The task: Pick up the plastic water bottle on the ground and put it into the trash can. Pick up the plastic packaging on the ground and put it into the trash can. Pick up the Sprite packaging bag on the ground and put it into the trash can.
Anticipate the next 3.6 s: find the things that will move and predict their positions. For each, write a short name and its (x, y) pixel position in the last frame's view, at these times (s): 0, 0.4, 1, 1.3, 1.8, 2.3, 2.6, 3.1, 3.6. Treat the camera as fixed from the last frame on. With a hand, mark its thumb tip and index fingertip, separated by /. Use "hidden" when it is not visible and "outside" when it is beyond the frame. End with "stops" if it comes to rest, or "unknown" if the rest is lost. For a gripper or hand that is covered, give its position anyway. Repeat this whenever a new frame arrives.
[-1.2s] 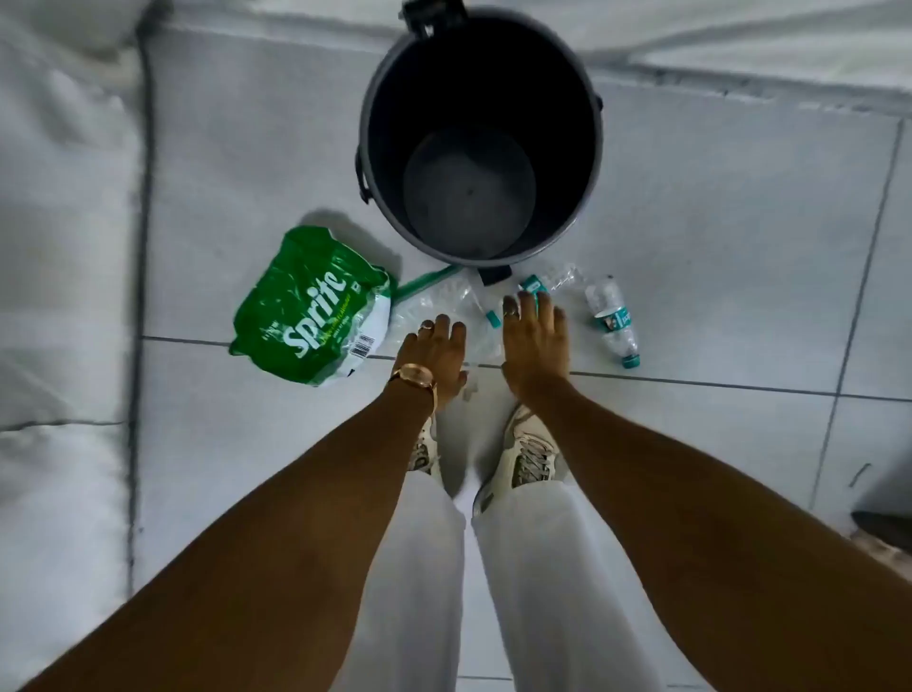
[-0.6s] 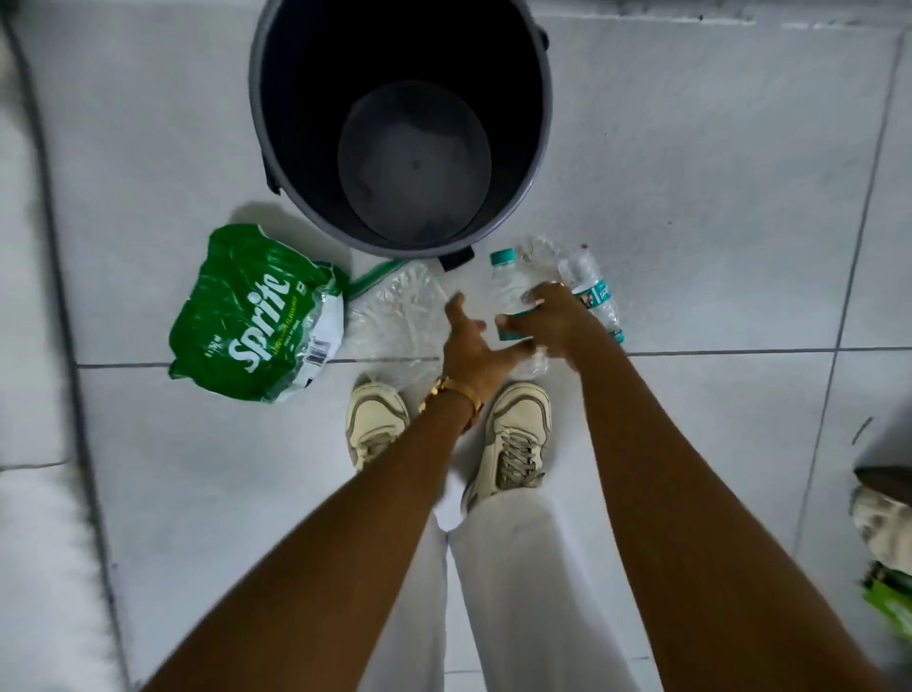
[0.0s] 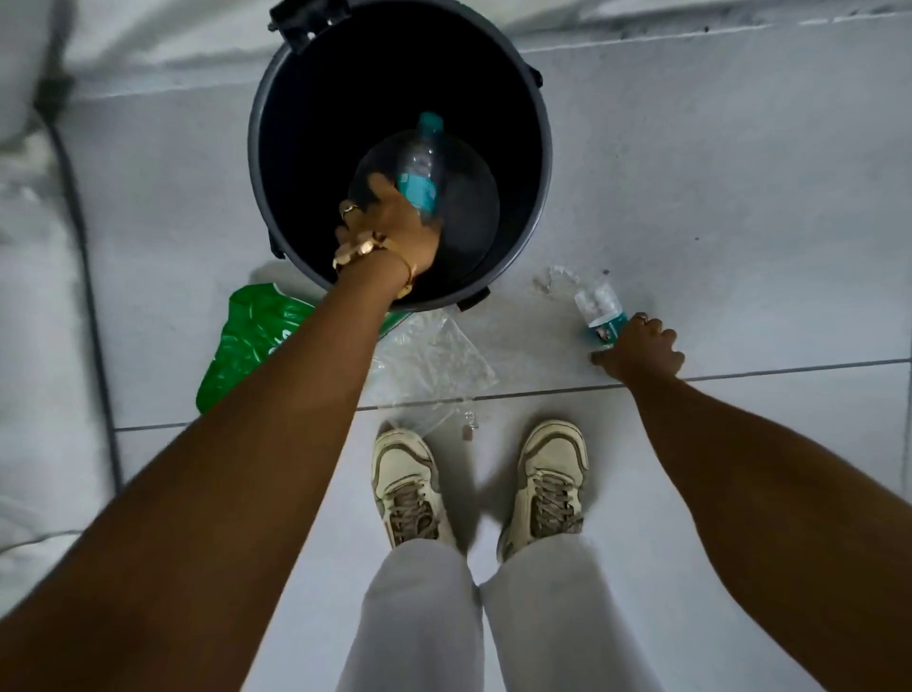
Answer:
small clear water bottle with teal label: (418, 185) (428, 201) (443, 223) (443, 223) (443, 223) hidden hidden hidden hidden
small clear water bottle with teal label: (606, 320) (622, 144) (367, 160) (359, 198) (359, 198) hidden hidden hidden hidden
clear plastic zip bag with green strip: (428, 364) (428, 364) (428, 364) (428, 364) (391, 387) (421, 196) (345, 240) stops
green Sprite packaging bag: (264, 342) (264, 342) (264, 342) (264, 342) (264, 342) (264, 342) (264, 342) (301, 380) (206, 399)
left hand: (439, 222)/(375, 192) (452, 110)/(423, 123) (406, 201)/(366, 155) (347, 232)/(304, 178) (364, 377)/(368, 289) (368, 161)/(343, 79) (273, 367)/(172, 331) (288, 401)/(242, 391) (190, 426)/(133, 431)
right hand: (592, 358)/(644, 326) (566, 176)/(601, 170) (455, 396)/(486, 377) (433, 385)/(496, 340) (403, 392)/(404, 385) (451, 157)/(464, 134) (342, 140)/(378, 87) (346, 412)/(346, 390) (269, 411)/(273, 382)

